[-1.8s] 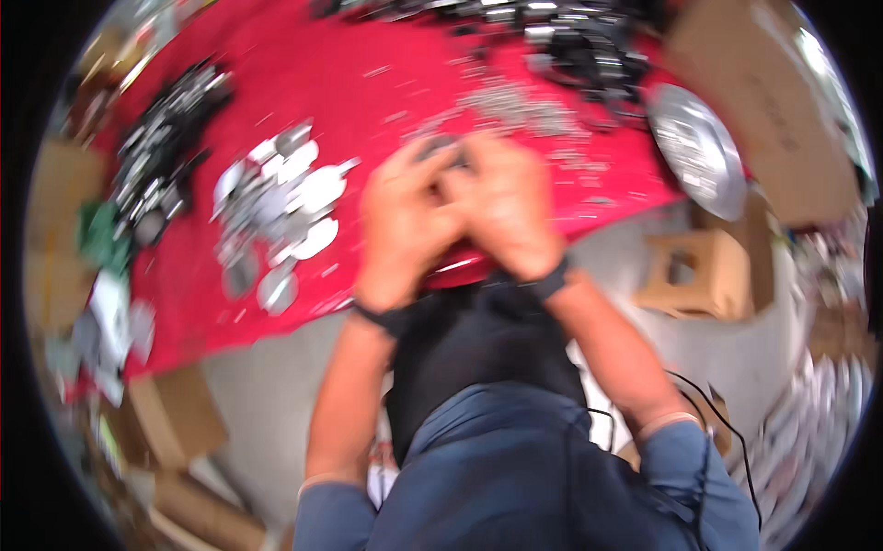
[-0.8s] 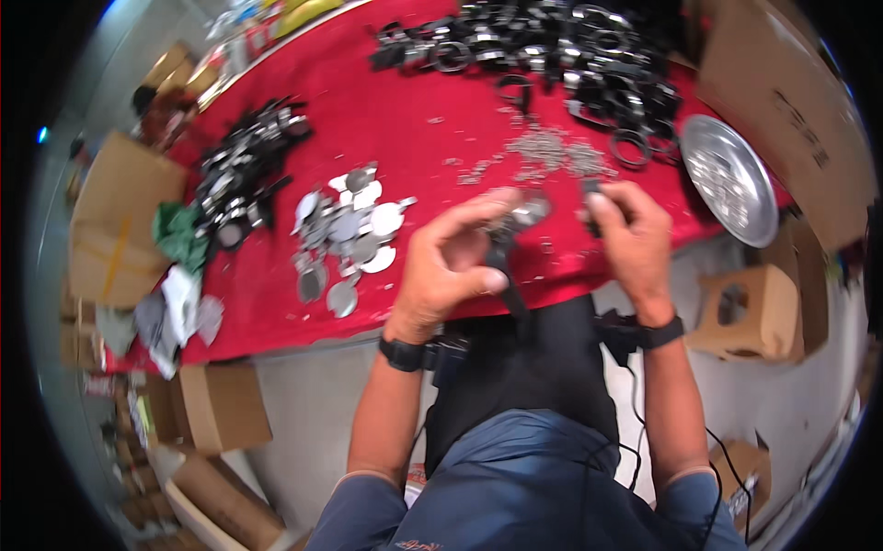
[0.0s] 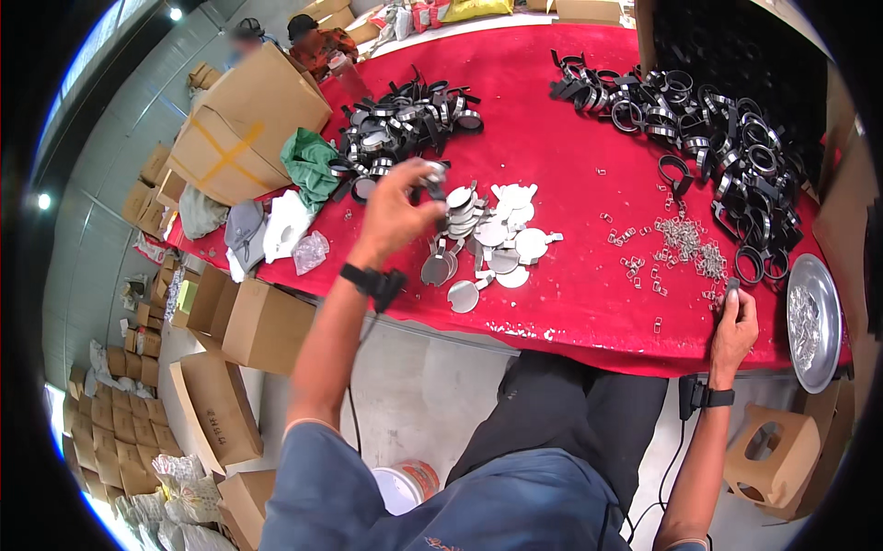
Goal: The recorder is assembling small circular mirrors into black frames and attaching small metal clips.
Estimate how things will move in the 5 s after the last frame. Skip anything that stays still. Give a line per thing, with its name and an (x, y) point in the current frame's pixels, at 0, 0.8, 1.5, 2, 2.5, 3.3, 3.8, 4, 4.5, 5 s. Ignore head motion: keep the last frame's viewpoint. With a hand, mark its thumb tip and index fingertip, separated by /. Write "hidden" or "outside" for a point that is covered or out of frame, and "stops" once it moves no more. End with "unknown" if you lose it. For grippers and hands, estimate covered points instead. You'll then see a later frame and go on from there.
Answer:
black ring frame with handle: (673, 172) (673, 172) (599, 242) (619, 258) (614, 261) (617, 261) (616, 263) (618, 262) (624, 268) (588, 295)
round metal disc with tab: (464, 296) (464, 296) (464, 296) (462, 293) (497, 294) (655, 268) (619, 255) (622, 253) (625, 261) (587, 284)
left hand: (442, 210)/(436, 170) (656, 194)/(650, 152) (591, 279)/(589, 291) (467, 299)/(453, 280) (494, 276)/(490, 275) (600, 273)/(594, 235) (612, 275)/(606, 246) (614, 277)/(609, 252) (618, 280)/(618, 254) (567, 299)/(574, 279)
right hand: (732, 292)/(729, 293) (741, 290)/(745, 276) (618, 266)/(621, 281) (624, 289)/(638, 287) (577, 299)/(587, 269) (647, 257)/(651, 249) (632, 272)/(635, 263) (632, 271)/(636, 263) (638, 277)/(640, 271) (599, 278)/(596, 281)

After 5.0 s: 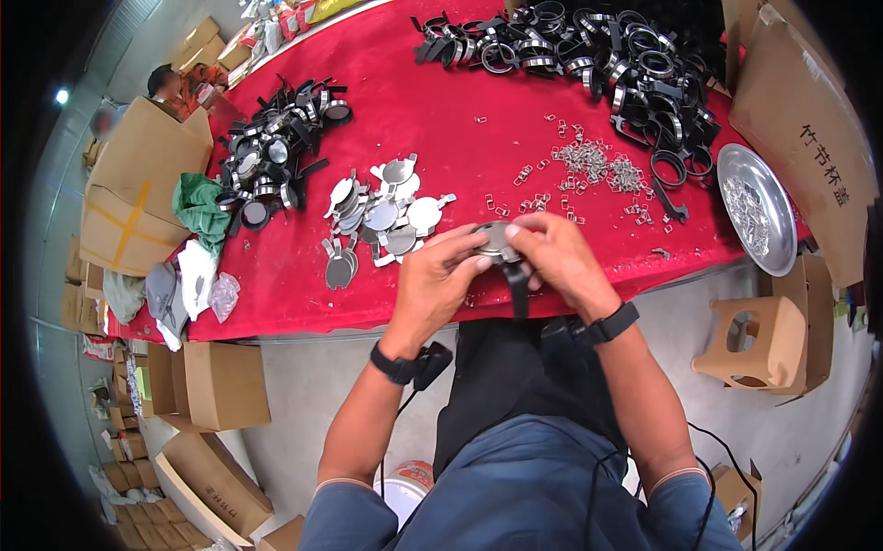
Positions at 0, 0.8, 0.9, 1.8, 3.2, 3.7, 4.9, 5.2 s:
black ring frame with handle: (499, 248) (471, 212) (477, 211) (513, 206) (507, 213) (513, 212) (522, 206) (524, 206)
round metal disc with tab: (497, 237) (471, 204) (476, 202) (514, 197) (508, 200) (516, 200) stops
left hand: (481, 259)/(482, 236) (471, 257)/(462, 209) (476, 256)/(466, 208) (524, 248)/(510, 197) (512, 213)/(509, 194) (513, 209)/(511, 193) (499, 211)/(505, 194) (495, 219)/(504, 200)
right hand: (508, 227)/(508, 231) (492, 202)/(491, 206) (568, 201)/(567, 200) (555, 221)/(547, 204) (529, 211)/(521, 198) (538, 213)/(534, 195) (518, 218)/(520, 213) (640, 222)/(640, 208)

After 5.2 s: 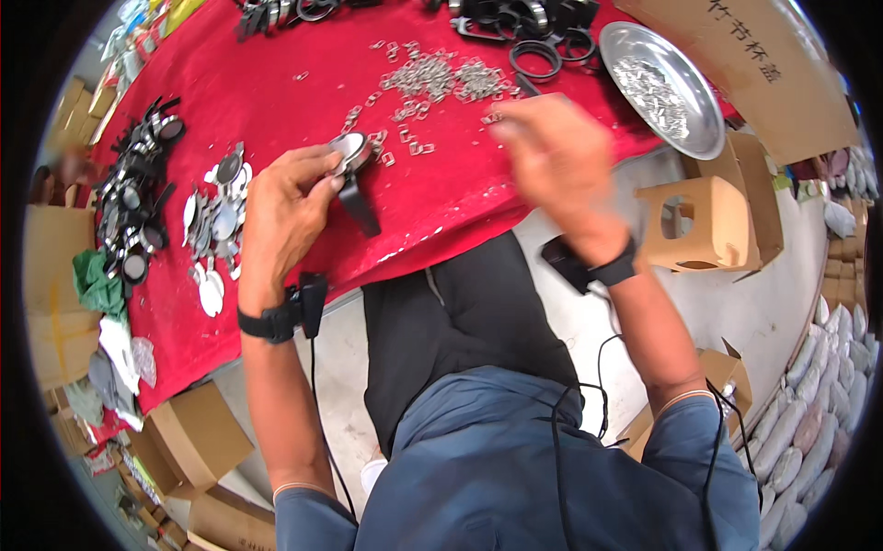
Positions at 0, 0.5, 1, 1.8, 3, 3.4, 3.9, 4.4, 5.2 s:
small black wrench-like tool: (527, 87) (527, 87) (527, 87) (527, 87) (527, 87) (527, 87) (527, 87) (476, 100) (393, 131)
left hand: (330, 180)/(337, 153) (332, 175)/(336, 151) (333, 175)/(336, 149) (337, 173)/(343, 154) (344, 170)/(347, 147) (344, 169)/(342, 147) (353, 166)/(346, 149) (356, 168)/(352, 147) (403, 192)/(364, 142)
right hand: (504, 129)/(500, 112) (653, 112)/(656, 107) (661, 74)/(660, 82) (369, 143)/(368, 151) (363, 187)/(358, 158) (377, 179)/(371, 153) (385, 174)/(374, 156) (501, 77)/(505, 54) (403, 145)/(403, 129)

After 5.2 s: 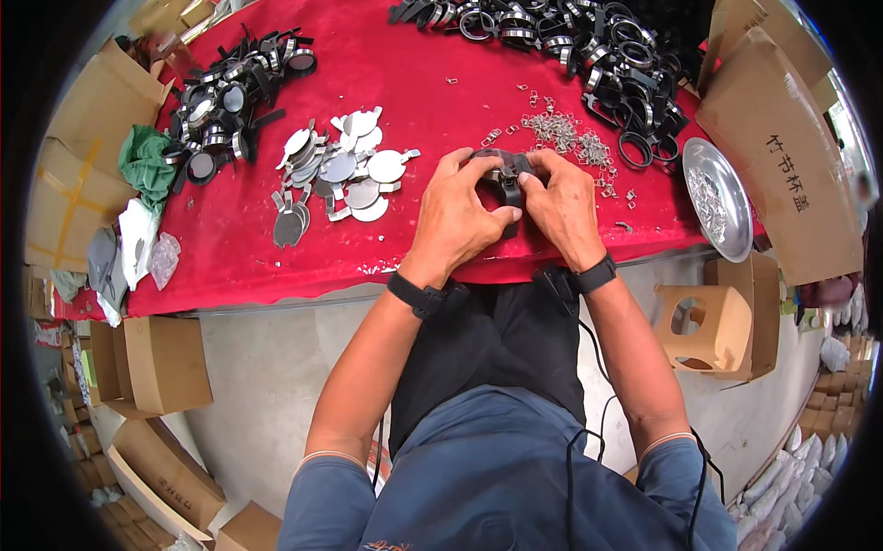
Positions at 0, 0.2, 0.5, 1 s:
small black wrench-like tool: (523, 164) (515, 167) (525, 169) (538, 202)
right hand: (525, 177)/(527, 166) (511, 183)/(519, 167) (510, 180)/(528, 175) (533, 201)/(535, 197)

